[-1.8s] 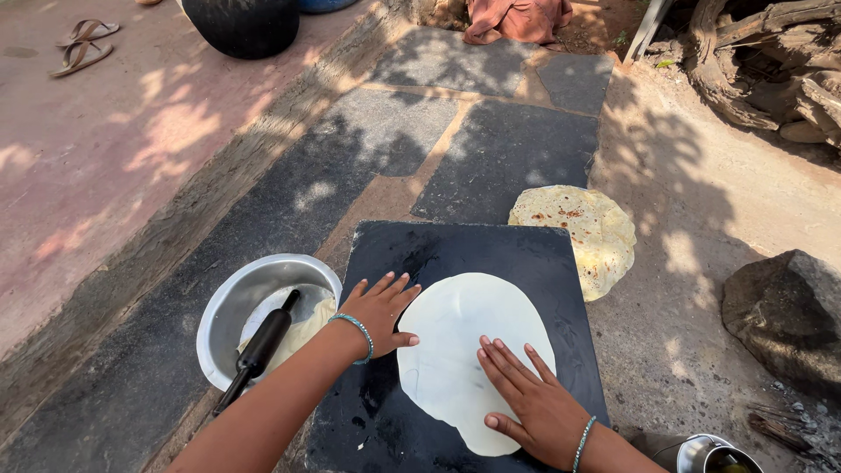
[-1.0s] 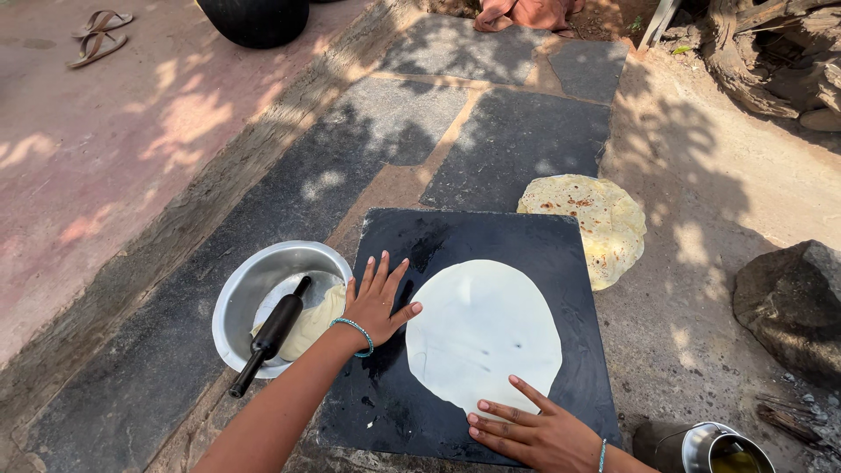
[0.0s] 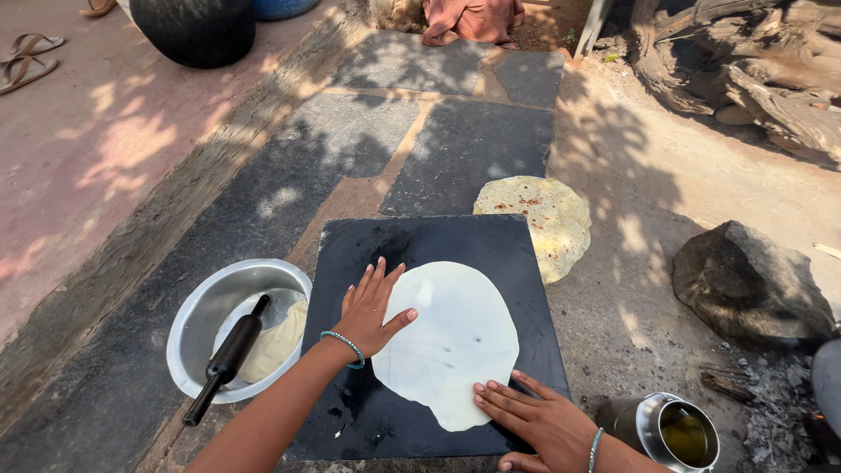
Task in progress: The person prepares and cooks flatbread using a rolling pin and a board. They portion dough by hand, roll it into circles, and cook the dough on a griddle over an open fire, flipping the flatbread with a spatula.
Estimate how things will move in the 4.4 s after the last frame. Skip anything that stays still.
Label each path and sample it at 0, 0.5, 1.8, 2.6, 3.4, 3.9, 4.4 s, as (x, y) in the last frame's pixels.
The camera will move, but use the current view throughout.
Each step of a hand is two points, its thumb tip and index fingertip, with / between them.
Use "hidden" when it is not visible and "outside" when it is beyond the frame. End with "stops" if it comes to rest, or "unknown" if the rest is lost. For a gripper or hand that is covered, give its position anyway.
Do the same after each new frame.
left hand: (417, 313)/(402, 268) (614, 453)/(622, 384) outside (754, 318)/(758, 325) (833, 342)/(784, 323) outside/(840, 316) outside
right hand: (501, 461)/(478, 390) (749, 465)/(742, 423) outside outside outside outside outside

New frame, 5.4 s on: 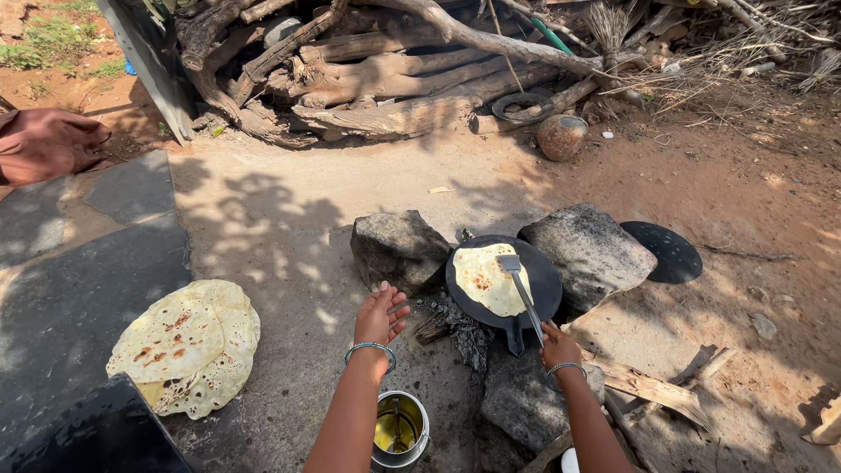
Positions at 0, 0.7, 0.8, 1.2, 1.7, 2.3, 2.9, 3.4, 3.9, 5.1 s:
small browned flatbread: (489, 279) (480, 277) (482, 279) (484, 276) (487, 277) (485, 276) (485, 278) (476, 273) (522, 229) (489, 280)
long metal spatula: (526, 300) (520, 312) (529, 323) (526, 323) (492, 290) (532, 325) (554, 365) (495, 335) (537, 296) (538, 359)
left hand: (386, 285)/(397, 293) (421, 294)/(428, 304) (431, 299)/(433, 311) (447, 291)/(447, 298) (448, 300)/(436, 301) (439, 291)/(419, 290) (425, 289)/(402, 288) (422, 292)/(410, 294) (416, 293)/(410, 298) (421, 296)/(417, 306)
right hand: (544, 334)/(540, 323) (533, 352)/(534, 338) (537, 358)/(538, 341) (538, 369)/(540, 354) (509, 324)/(508, 312) (549, 368)/(549, 353) (574, 415)/(574, 395) (504, 364)/(504, 358) (549, 352)/(551, 329) (589, 432)/(568, 397)

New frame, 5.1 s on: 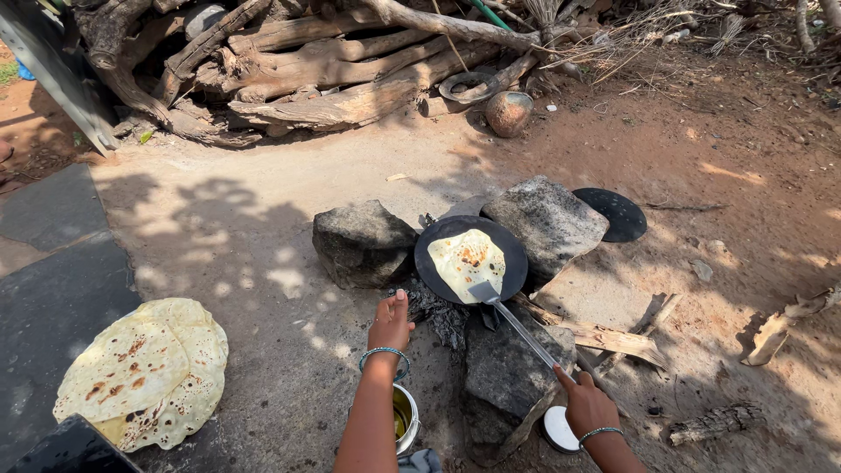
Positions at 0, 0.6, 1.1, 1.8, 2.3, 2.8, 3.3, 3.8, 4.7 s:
small browned flatbread: (467, 263) (465, 254) (469, 253) (472, 248) (401, 226) (128, 270) (161, 371) stops
long metal spatula: (522, 332) (527, 326) (558, 311) (505, 301) (471, 273) (241, 302) (194, 358) (191, 372) (206, 392)
left hand: (400, 290)/(397, 301) (397, 297)/(393, 307) (402, 302)/(396, 310) (405, 303)/(400, 312) (202, 298)/(215, 301) outside outside outside outside
right hand: (580, 394)/(555, 364) (577, 389)/(563, 367) (584, 365)/(580, 348) (519, 319)/(511, 311) (496, 291)/(484, 285) (288, 329)/(270, 313) (273, 388)/(243, 377) (253, 399)/(235, 388) (385, 393)/(390, 386)

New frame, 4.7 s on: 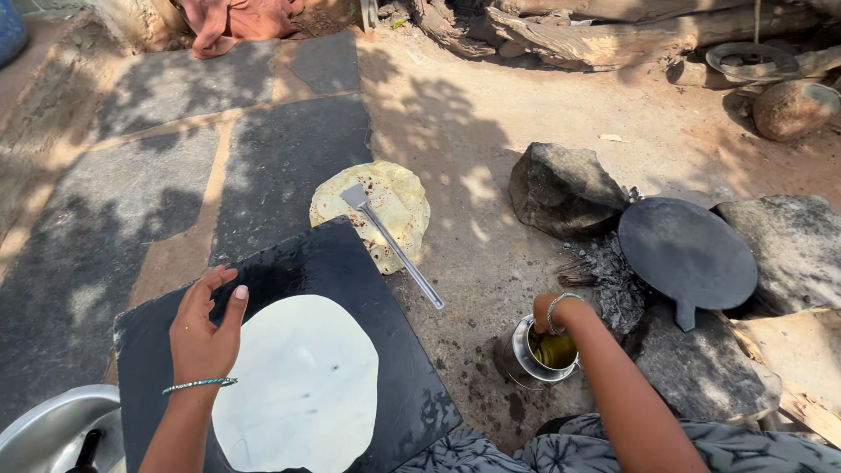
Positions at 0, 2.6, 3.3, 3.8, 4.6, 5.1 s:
left hand: (246, 292)/(235, 279) (238, 288)/(233, 291) (245, 314)/(239, 302) (282, 314)/(275, 298) (250, 370)/(247, 359) (252, 382)/(262, 356)
right hand: (541, 326)/(546, 324) (681, 193)/(678, 196) (310, 304)/(305, 298) (291, 306)/(297, 299) (276, 325)/(276, 326) (286, 339)/(279, 342)

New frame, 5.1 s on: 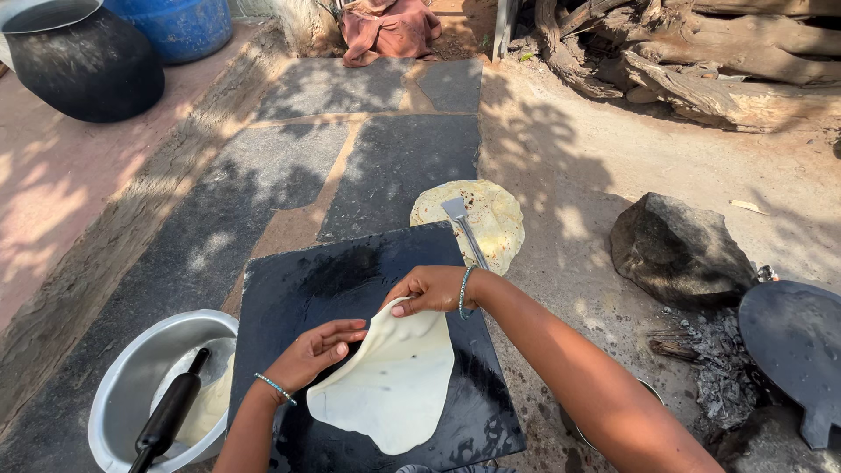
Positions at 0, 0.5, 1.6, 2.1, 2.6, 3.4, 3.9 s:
raw rolled dough circle: (389, 376) (389, 369) (780, 315) outside (789, 336) (813, 330) (815, 335)
left hand: (350, 347)/(360, 326) (340, 345)/(341, 349) (752, 251)/(753, 250) (819, 260)/outside (765, 348)/(748, 338) (713, 257)/(703, 254) (697, 246)/(688, 233)
right hand: (392, 315)/(382, 317) (394, 302)/(386, 304) outside outside outside (794, 304)/(758, 278) (753, 313)/(776, 293)

